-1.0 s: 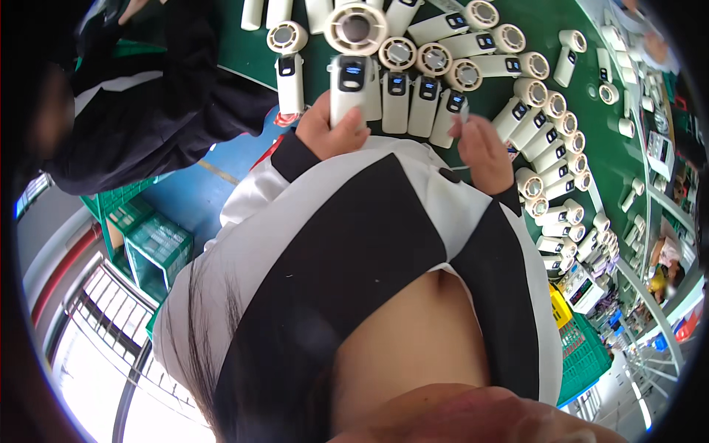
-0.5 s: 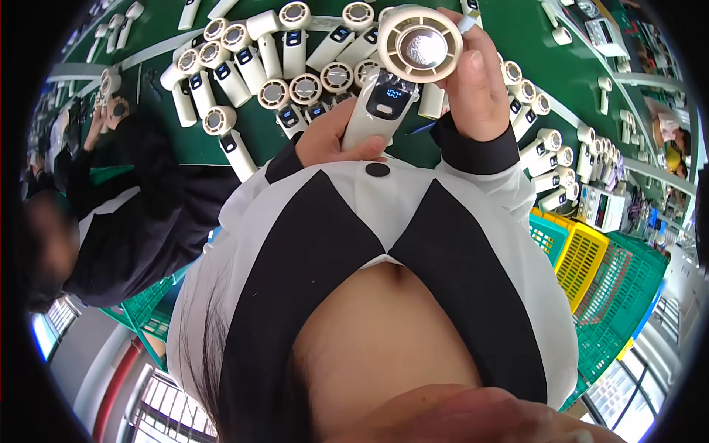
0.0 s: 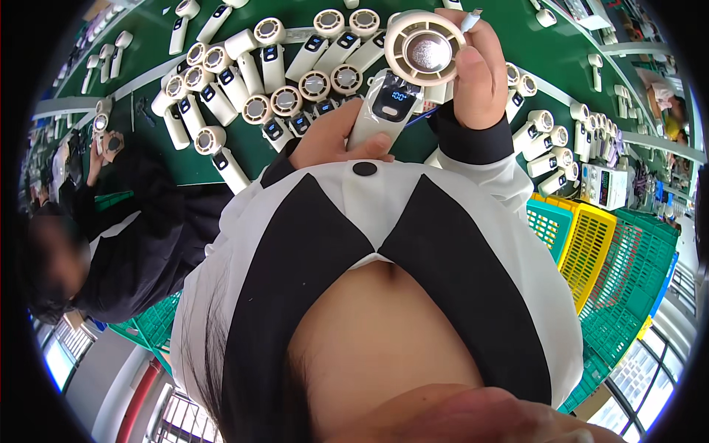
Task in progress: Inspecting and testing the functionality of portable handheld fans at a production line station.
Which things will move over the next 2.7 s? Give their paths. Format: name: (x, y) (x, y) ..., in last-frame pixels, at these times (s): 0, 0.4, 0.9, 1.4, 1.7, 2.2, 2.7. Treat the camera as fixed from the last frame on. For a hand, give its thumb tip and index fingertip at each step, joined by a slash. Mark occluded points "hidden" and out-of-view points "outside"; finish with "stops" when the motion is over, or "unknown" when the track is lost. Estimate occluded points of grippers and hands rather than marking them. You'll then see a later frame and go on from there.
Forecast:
cream handheld fan with display: (401, 85) (441, 90) (410, 31) (436, 41) (447, 46) (467, 70) (471, 66)
white charging cable: (471, 20) (529, 57) (532, 44) (494, 56) (476, 73) (469, 108) (471, 103)
left hand: (387, 146)/(379, 122) (414, 134)/(413, 111) (386, 72)/(417, 12) unknown
right hand: (453, 38)/(432, 7) (505, 57)/(491, 37) (528, 62)/(509, 39) (489, 68)/(490, 62) (478, 91)/(466, 104) (466, 111)/(464, 134) (479, 96)/(469, 115)

